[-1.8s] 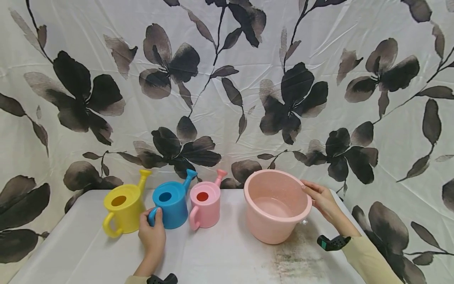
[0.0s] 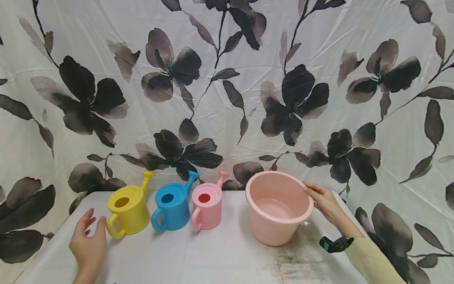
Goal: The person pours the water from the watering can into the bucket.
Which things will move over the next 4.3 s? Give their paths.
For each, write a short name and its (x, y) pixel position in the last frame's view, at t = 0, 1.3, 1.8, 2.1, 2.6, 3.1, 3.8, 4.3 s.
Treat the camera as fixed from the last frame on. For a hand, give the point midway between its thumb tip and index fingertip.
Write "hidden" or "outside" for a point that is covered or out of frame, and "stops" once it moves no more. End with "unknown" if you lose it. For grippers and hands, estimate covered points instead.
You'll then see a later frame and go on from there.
yellow watering can: (130, 210) (129, 210) (128, 212) (128, 213) (125, 215) (117, 212) (117, 205) (128, 202)
left hand: (90, 210) (107, 213) (103, 216) (104, 218) (100, 218) (92, 215) (90, 207) (99, 205)

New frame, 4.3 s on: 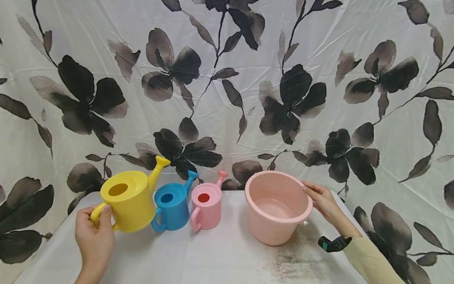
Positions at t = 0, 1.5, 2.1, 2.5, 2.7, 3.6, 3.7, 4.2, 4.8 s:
yellow watering can: (129, 201) (189, 202) (211, 199) (222, 197) (226, 198) (232, 193) (232, 193) (233, 190) (235, 187)
left hand: (100, 204) (163, 197) (188, 191) (201, 186) (207, 186) (215, 179) (215, 178) (218, 176) (221, 171)

